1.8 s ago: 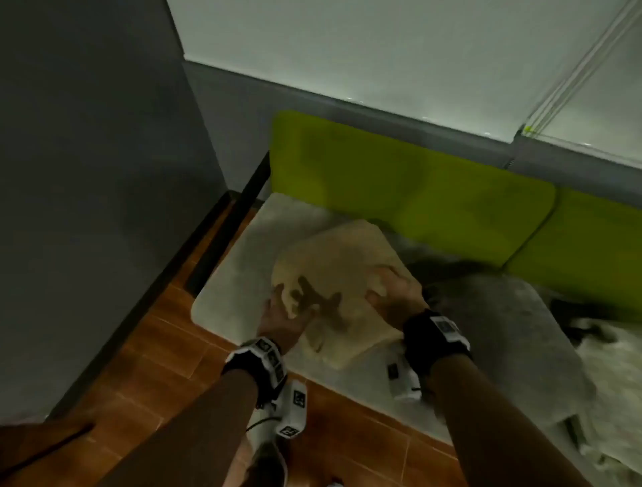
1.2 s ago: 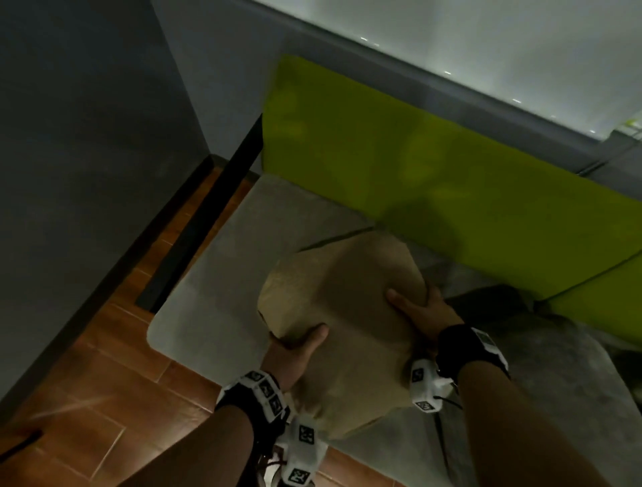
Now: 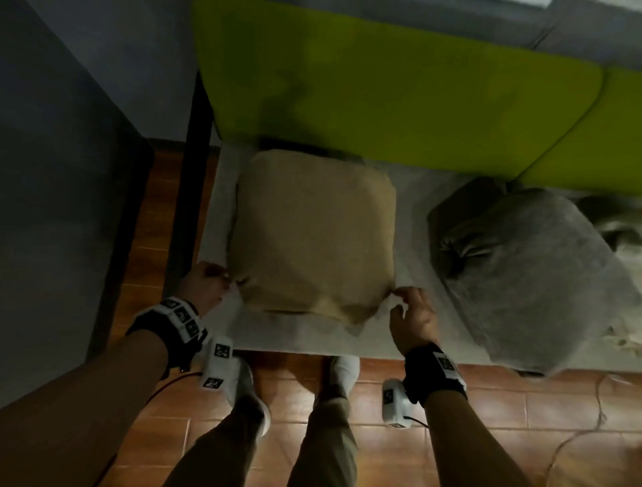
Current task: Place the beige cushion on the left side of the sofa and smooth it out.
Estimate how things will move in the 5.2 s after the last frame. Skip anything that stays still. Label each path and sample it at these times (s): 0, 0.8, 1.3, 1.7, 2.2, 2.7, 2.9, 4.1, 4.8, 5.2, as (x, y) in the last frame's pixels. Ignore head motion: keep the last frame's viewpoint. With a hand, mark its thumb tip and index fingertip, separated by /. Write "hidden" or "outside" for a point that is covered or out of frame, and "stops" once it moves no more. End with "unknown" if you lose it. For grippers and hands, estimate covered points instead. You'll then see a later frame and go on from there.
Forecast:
beige cushion: (313, 236) (318, 229) (317, 230) (316, 231) (313, 235) (317, 237) (313, 237) (310, 250) stops
left hand: (226, 279)/(226, 274) (260, 297)/(258, 288) (253, 297)/(248, 291) (258, 296)/(256, 294) (251, 309)/(247, 306) (254, 302)/(244, 307) (225, 314)/(215, 308) (205, 301)/(200, 304) (210, 293)/(207, 294) (198, 331)/(198, 328)
right hand: (396, 308)/(393, 296) (377, 305)/(379, 286) (385, 297)/(380, 293) (376, 306)/(371, 291) (375, 305)/(372, 304) (392, 318)/(408, 328) (390, 305)/(388, 304) (392, 337)/(399, 339) (412, 299)/(409, 300) (405, 352)/(403, 345)

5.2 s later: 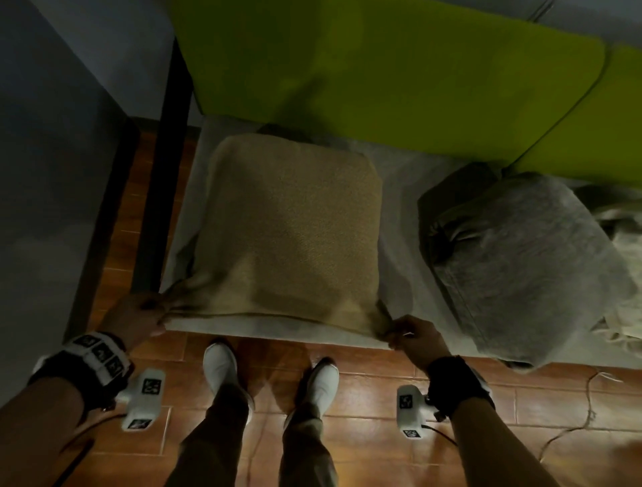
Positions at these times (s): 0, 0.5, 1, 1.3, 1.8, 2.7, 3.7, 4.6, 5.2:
beige cushion: (289, 233) (287, 228) (290, 230) (291, 238) (291, 228) (295, 227) (294, 228) (298, 223) (294, 232)
left hand: (168, 312)/(169, 308) (173, 293)/(178, 299) (171, 313)/(173, 311) (171, 312)/(170, 307) (277, 299)/(262, 208) (293, 299)/(280, 222) (293, 268)/(289, 217) (318, 238)/(318, 206) (265, 285)/(241, 259)
right hand: (389, 340)/(387, 332) (375, 309)/(372, 304) (381, 331)/(382, 327) (391, 333)/(393, 333) (313, 278)/(338, 235) (334, 310)/(365, 281) (358, 299)/(381, 285) (371, 282)/(399, 253) (299, 269)/(314, 238)

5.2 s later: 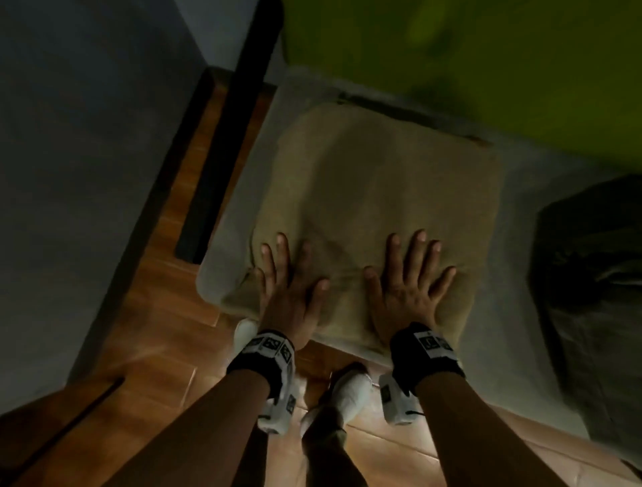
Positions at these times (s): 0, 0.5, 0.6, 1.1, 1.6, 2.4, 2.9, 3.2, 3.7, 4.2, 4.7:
beige cushion: (373, 223) (365, 221) (363, 222) (376, 215) (364, 218) (374, 230) (367, 235) (367, 235) (364, 237) (374, 233) (385, 225)
left hand: (325, 281)/(303, 243) (234, 288)/(231, 281) (220, 289)/(216, 291) (327, 261)/(299, 202) (353, 320)/(348, 237) (347, 267)/(351, 196) (301, 137)/(318, 131) (305, 87)/(312, 82) (322, 129)/(319, 119) (331, 141)/(334, 131) (293, 83)/(302, 65)
right hand: (370, 272)/(398, 236) (360, 286)/(379, 219) (350, 288)/(366, 227) (424, 282)/(472, 236) (383, 351)/(411, 273) (397, 280)/(416, 226) (509, 242)/(495, 230) (538, 159)/(520, 155) (487, 171)/(474, 176) (543, 141)/(548, 131) (573, 151)/(575, 147)

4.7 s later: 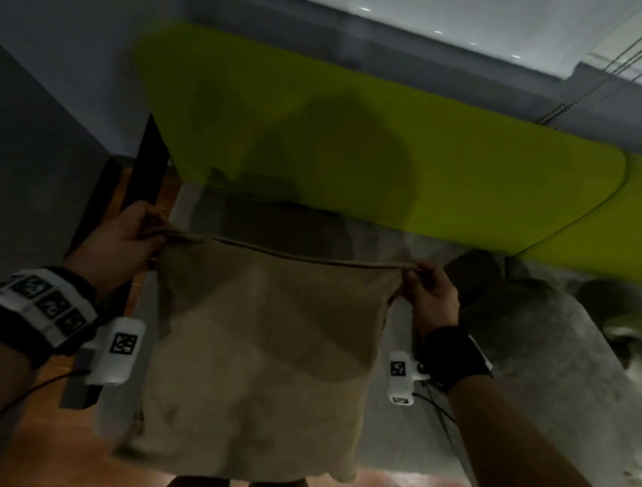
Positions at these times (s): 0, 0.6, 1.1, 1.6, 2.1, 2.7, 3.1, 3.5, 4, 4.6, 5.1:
beige cushion: (266, 356) (267, 353) (267, 354) (268, 352) (269, 348) (268, 331) (270, 324) (267, 324) (267, 330) (268, 328) (265, 333)
left hand: (167, 239)/(171, 228) (197, 238)/(202, 242) (204, 248)/(202, 250) (204, 232)/(186, 230) (167, 205)/(166, 209) (256, 306)/(265, 258) (252, 286)/(257, 247) (248, 278)/(258, 228) (257, 290)/(273, 257) (261, 283)/(275, 247) (253, 324)/(264, 282)
right hand: (409, 265)/(410, 262) (381, 271)/(374, 271) (399, 283)/(393, 281) (392, 301)/(392, 289) (407, 270)/(411, 250) (312, 309)/(306, 267) (334, 294)/(332, 257) (361, 273)/(366, 245) (306, 309)/(299, 272) (336, 283)/(352, 252) (321, 336)/(322, 292)

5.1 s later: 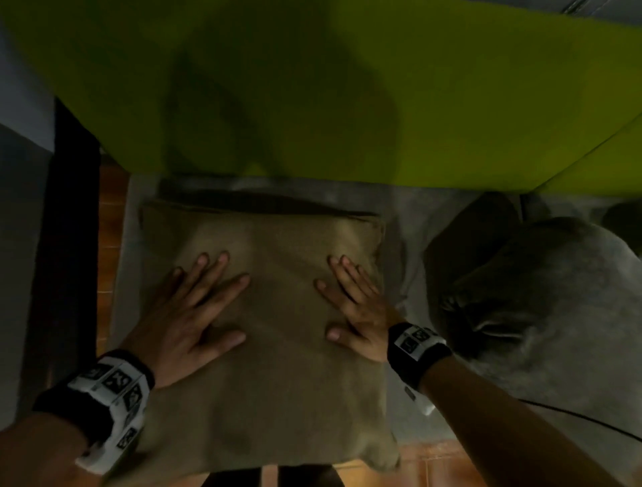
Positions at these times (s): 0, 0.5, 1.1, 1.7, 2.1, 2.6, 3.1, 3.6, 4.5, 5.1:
beige cushion: (263, 336) (266, 340) (275, 341) (270, 336) (272, 325) (270, 324) (275, 320) (284, 318) (252, 154) (250, 151)
left hand: (244, 336)/(248, 281) (173, 268)/(170, 223) (182, 239)/(185, 246) (134, 217)/(140, 204) (134, 245)/(138, 245) (237, 391)/(225, 302) (223, 384)/(180, 282) (182, 396)/(136, 321) (11, 223)/outside (90, 204)/(41, 132)
right hand: (327, 330)/(319, 278) (382, 277)/(378, 231) (354, 236)/(351, 217) (394, 223)/(396, 219) (398, 274)/(392, 275) (322, 381)/(325, 315) (334, 381)/(346, 300) (374, 359)/(381, 322) (304, 251)/(344, 147) (269, 239)/(326, 144)

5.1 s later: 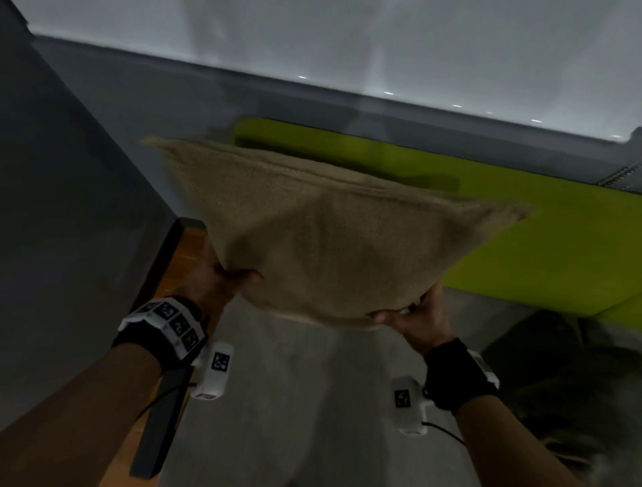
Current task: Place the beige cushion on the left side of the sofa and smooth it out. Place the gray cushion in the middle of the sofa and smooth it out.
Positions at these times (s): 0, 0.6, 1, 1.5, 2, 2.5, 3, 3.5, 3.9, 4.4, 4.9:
beige cushion: (329, 239) (295, 242) (295, 241) (293, 248) (429, 332) stops
gray cushion: (582, 422) (582, 422) (582, 422) (582, 422) (582, 422) outside outside outside outside outside outside
left hand: (273, 272)/(237, 221) (231, 255)/(213, 220) (236, 250)/(207, 221) (215, 265)/(205, 281) (531, 445)/(508, 409) outside/(601, 384) outside/(570, 439) outside outside outside outside
right hand: (375, 316)/(415, 254) (343, 292)/(380, 242) (343, 284)/(399, 238) (368, 317)/(409, 272) outside outside outside outside outside outside outside

